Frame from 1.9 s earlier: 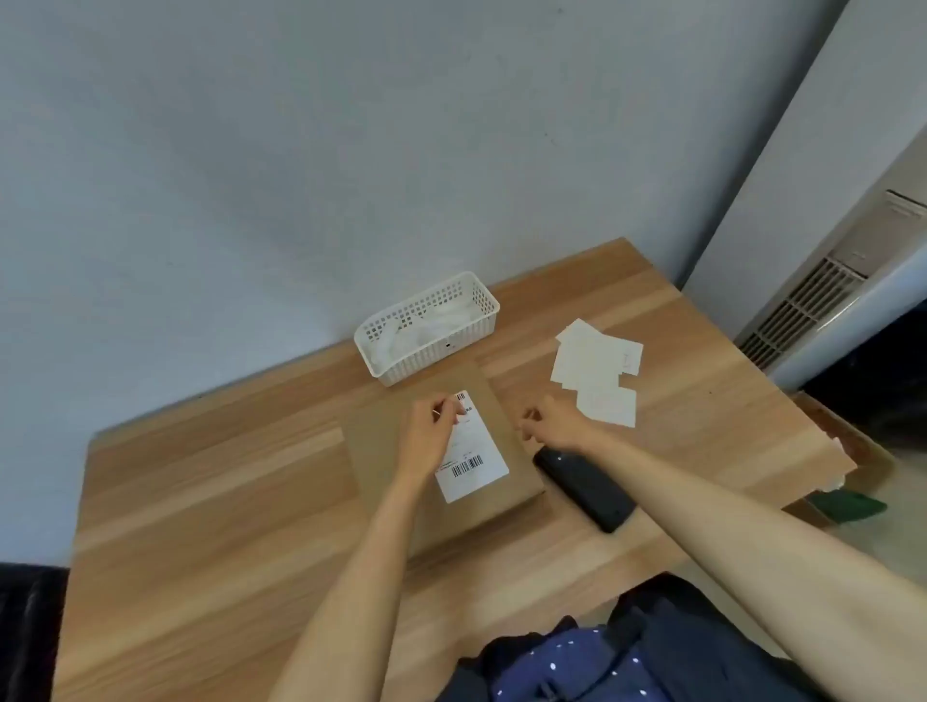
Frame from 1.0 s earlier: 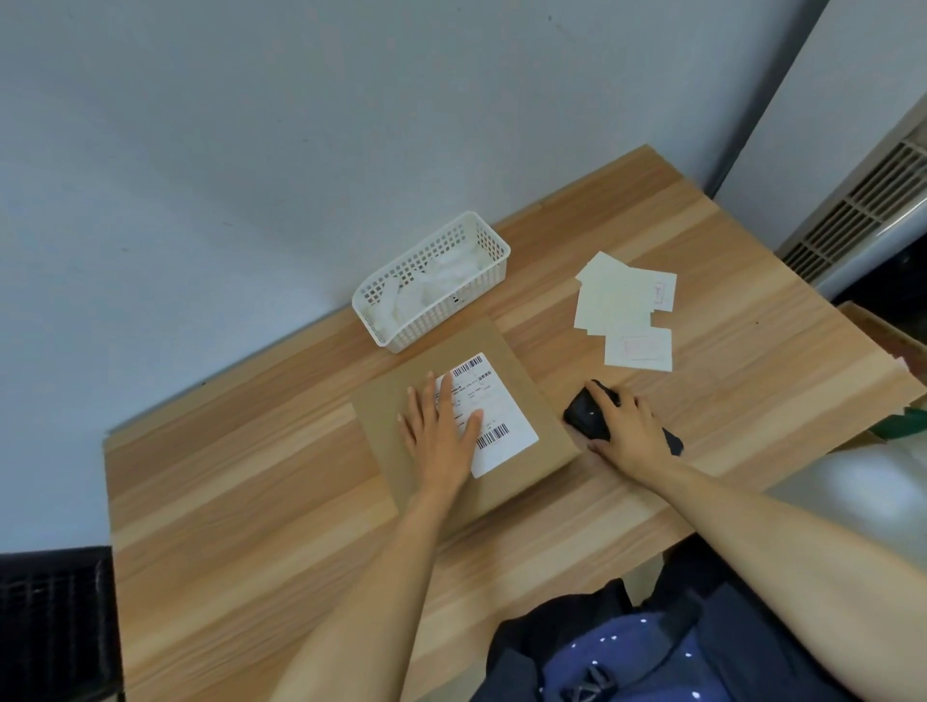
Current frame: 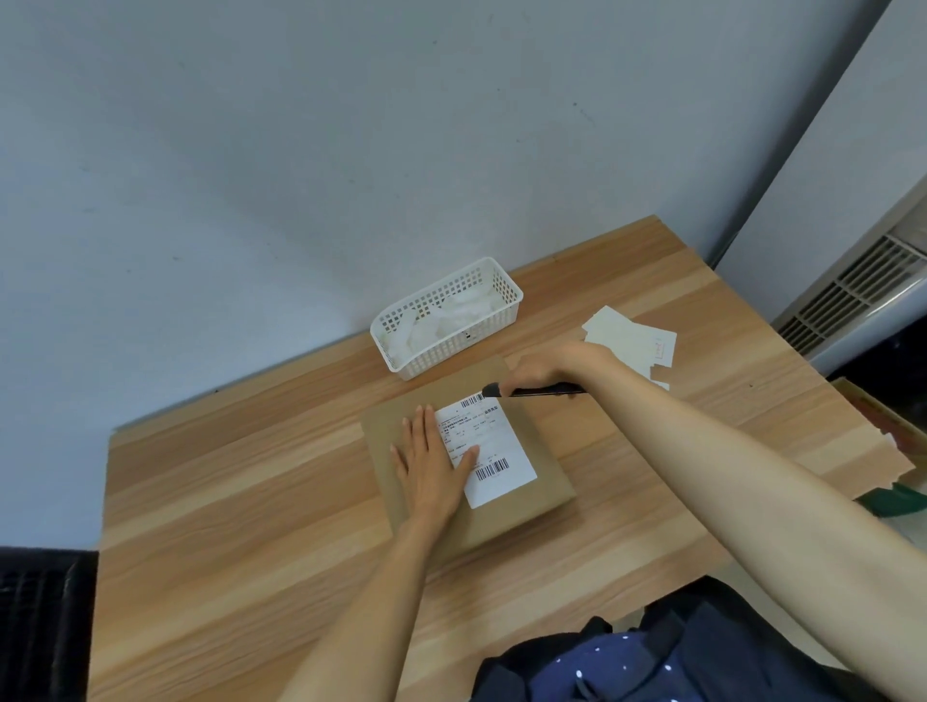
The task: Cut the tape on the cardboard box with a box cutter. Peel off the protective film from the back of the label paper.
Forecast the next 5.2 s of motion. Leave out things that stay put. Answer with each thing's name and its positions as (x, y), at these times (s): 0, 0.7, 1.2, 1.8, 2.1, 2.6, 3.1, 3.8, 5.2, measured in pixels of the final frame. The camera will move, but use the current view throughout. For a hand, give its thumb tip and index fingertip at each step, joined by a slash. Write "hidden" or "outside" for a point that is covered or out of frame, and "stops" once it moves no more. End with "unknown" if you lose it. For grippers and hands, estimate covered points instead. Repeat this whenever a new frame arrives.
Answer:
black handheld scanner: (539, 388) (522, 378) (524, 378) (592, 441) (596, 484) (604, 490) (611, 490) stops
white label with red stamp: (656, 384) (656, 384) (656, 384) (656, 384) (656, 384) (656, 384) (632, 385) (621, 397) (505, 456)
left hand: (473, 444)/(422, 408) (473, 444)/(425, 408) (473, 444)/(425, 408) (474, 445)/(438, 405) (483, 438)/(452, 397) (493, 424)/(470, 386) (494, 423)/(475, 389) (495, 423)/(480, 390) (475, 424)/(484, 396)
right hand: (500, 390)/(529, 391) (493, 384)/(522, 381) (492, 386)/(521, 383) (568, 441)/(582, 399) (564, 481)/(585, 428) (574, 472)/(588, 431) (622, 418)/(633, 366) (607, 423)/(613, 397) (506, 397)/(510, 405)

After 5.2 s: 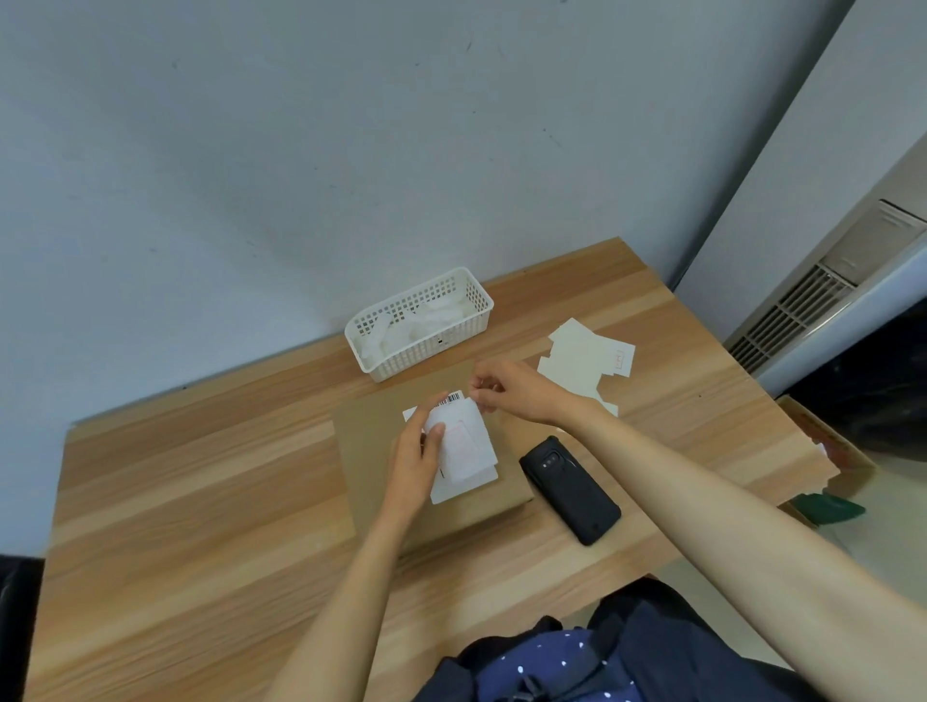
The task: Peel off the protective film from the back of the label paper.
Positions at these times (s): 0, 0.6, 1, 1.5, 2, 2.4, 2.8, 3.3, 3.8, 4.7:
white label with red stamp: (463, 440) (440, 446) (437, 442) (441, 446) (451, 452) (452, 455) (463, 462) (456, 466) (455, 467) (448, 471)
left hand: (441, 420)/(450, 393) (420, 423)/(418, 389) (426, 426)/(418, 405) (450, 425)/(450, 438) (458, 428)/(463, 439) (455, 429)/(463, 440) (458, 426)/(468, 443) (457, 430)/(463, 440) (450, 426)/(459, 438) (450, 430)/(452, 438)
right hand: (471, 395)/(474, 402) (462, 415)/(461, 417) (458, 416)/(457, 421) (457, 425)/(457, 431) (468, 426)/(469, 434) (472, 420)/(471, 434) (469, 423)/(471, 431) (469, 427)/(469, 433) (466, 419)/(466, 425) (459, 423)/(459, 431)

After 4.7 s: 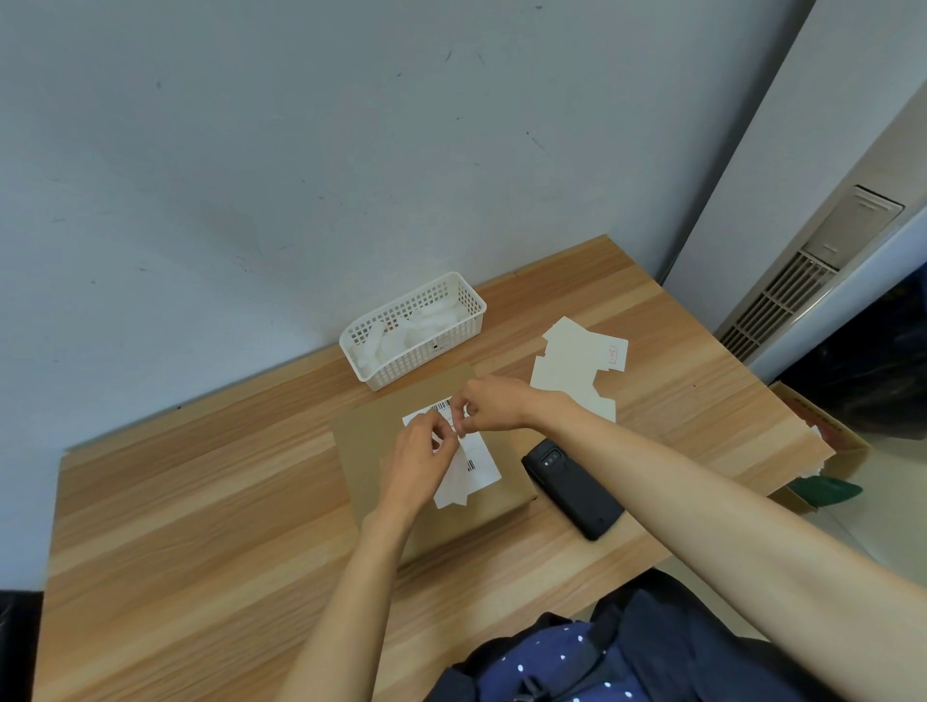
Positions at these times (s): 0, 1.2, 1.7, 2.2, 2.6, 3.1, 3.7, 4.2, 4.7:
white label with red stamp: (452, 473) (456, 475) (463, 468) (469, 458) (465, 458) (465, 465) (462, 439) (468, 406) (457, 390)
translucent label backing film: hidden hidden hidden hidden hidden hidden (474, 417) (489, 419) (502, 418)
left hand: (451, 433)/(454, 441) (453, 428)/(454, 438) (453, 433)/(460, 441) (457, 429)/(461, 444) (463, 425)/(467, 438) (467, 426)/(469, 436) (450, 417)/(455, 427) (449, 406)/(456, 414) (428, 383)/(433, 389)
right hand: (460, 425)/(460, 433) (460, 426)/(463, 432) (468, 425)/(469, 431) (473, 422)/(473, 428) (474, 426)/(476, 432) (474, 427)/(478, 431) (489, 424)/(496, 426) (516, 428)/(516, 432) (533, 434)/(538, 435)

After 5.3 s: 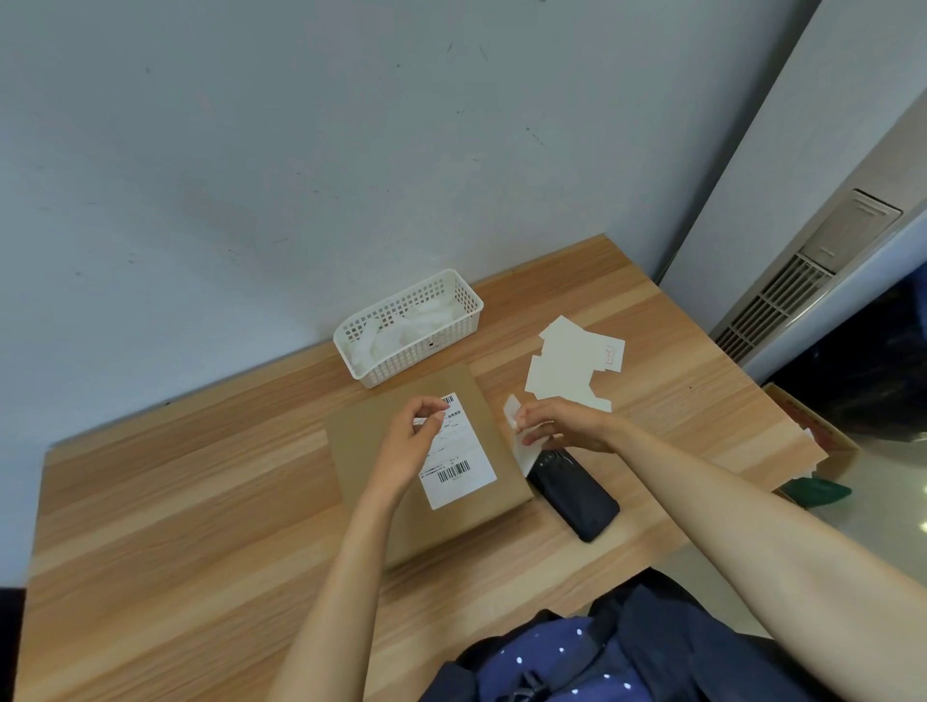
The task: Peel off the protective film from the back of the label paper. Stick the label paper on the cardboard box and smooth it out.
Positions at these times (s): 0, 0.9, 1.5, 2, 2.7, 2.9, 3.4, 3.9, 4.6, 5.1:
white label with red stamp: (523, 439) (475, 428) (453, 439) (420, 424) (403, 412) (404, 411) (393, 421) (411, 431) (408, 415) (385, 420)
translucent label backing film: (514, 412) (468, 377) (488, 319) (422, 304) (413, 319) (411, 316) (418, 308) hidden hidden hidden
left hand: (439, 412)/(448, 407) (457, 429)/(458, 404) (428, 454)/(430, 429) (405, 440)/(410, 422) (387, 430)/(389, 410) (388, 428)/(390, 407) (382, 424)/(383, 414) (392, 424)/(388, 395) (370, 403)/(406, 410) (361, 429)/(355, 434)
right hand: (516, 425)/(518, 428) (493, 366)/(498, 364) (506, 319)/(503, 319) (434, 301)/(432, 301) (414, 304)/(412, 309) (413, 309)/(411, 313) (408, 354)/(403, 368) (417, 407)/(417, 407) (421, 390)/(422, 391) (414, 406)/(419, 405)

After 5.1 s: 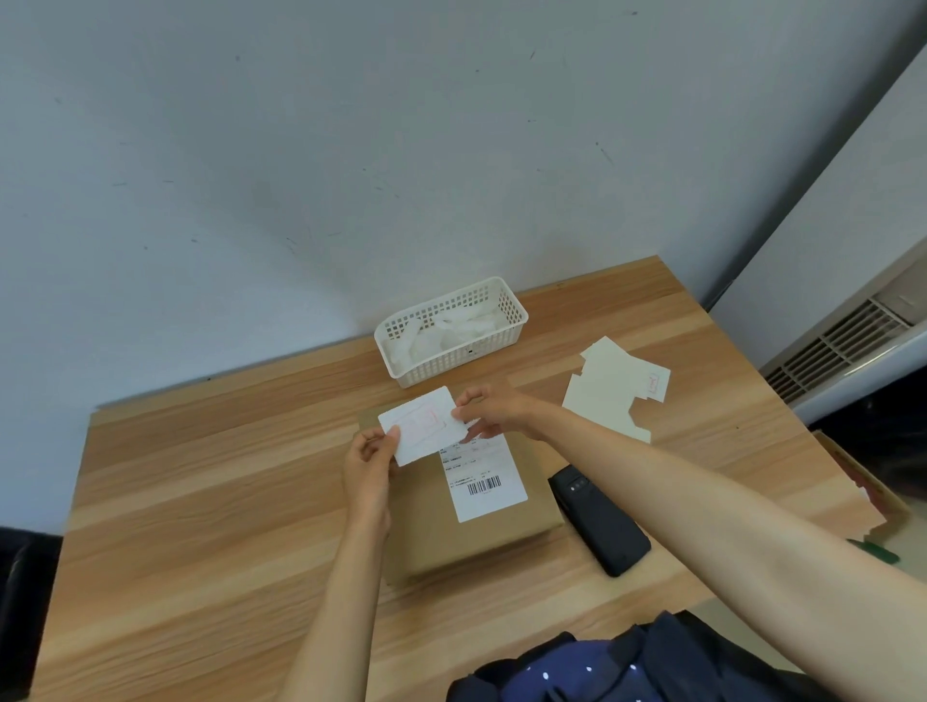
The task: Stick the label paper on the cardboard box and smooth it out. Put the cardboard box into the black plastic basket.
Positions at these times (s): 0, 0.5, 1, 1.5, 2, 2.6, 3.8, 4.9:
white label with red stamp: (423, 426) (375, 420) (372, 405) (370, 403) (364, 405) (378, 421) (417, 518) (417, 518)
left hand: (397, 431)/(392, 436) (370, 442)/(363, 445) (374, 437)/(363, 440) (373, 438)/(361, 445) (408, 450)/(393, 421) (411, 455)/(371, 427) (409, 535)/(396, 525) (402, 605)/(377, 585)
right hand: (453, 415)/(459, 414) (425, 432)/(428, 432) (424, 430)/(429, 406) (427, 429)/(433, 426) (411, 445)/(405, 412) (426, 477)/(422, 423) (512, 473)/(543, 442) (635, 441)/(614, 455)

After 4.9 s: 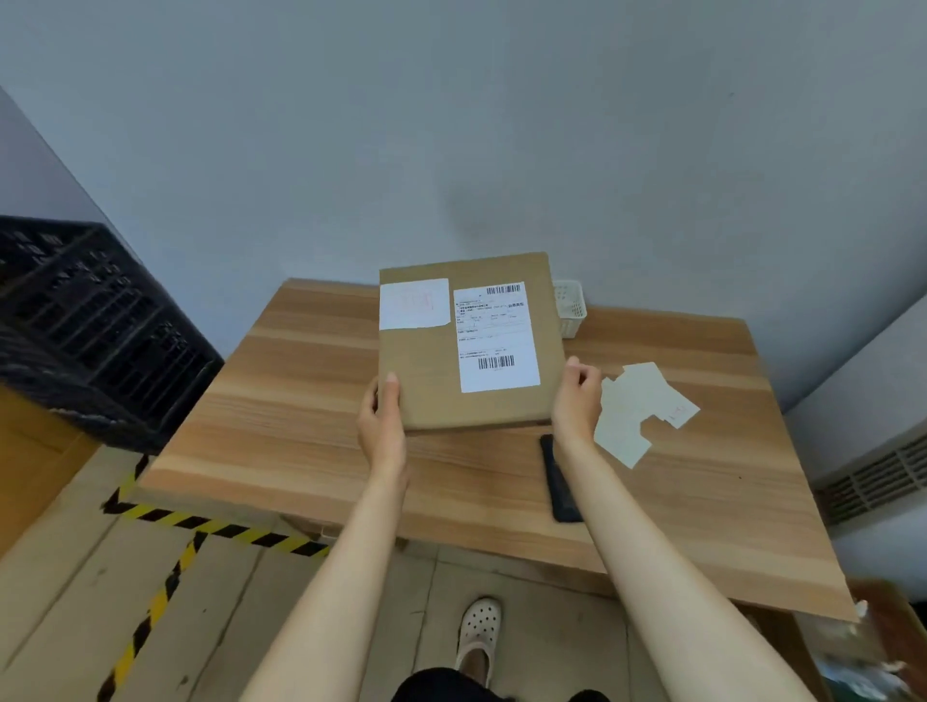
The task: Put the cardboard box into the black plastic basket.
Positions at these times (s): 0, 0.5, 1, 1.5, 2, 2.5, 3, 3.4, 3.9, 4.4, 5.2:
brown cardboard box: (469, 343) (322, 353) (56, 399) outside outside outside outside outside outside outside outside
left hand: (394, 376)/(388, 378) (220, 429)/(220, 418) outside outside outside outside outside outside outside outside outside
right hand: (578, 360)/(564, 372) (446, 350)/(438, 364) (197, 353)/(202, 371) outside outside outside outside outside outside outside outside

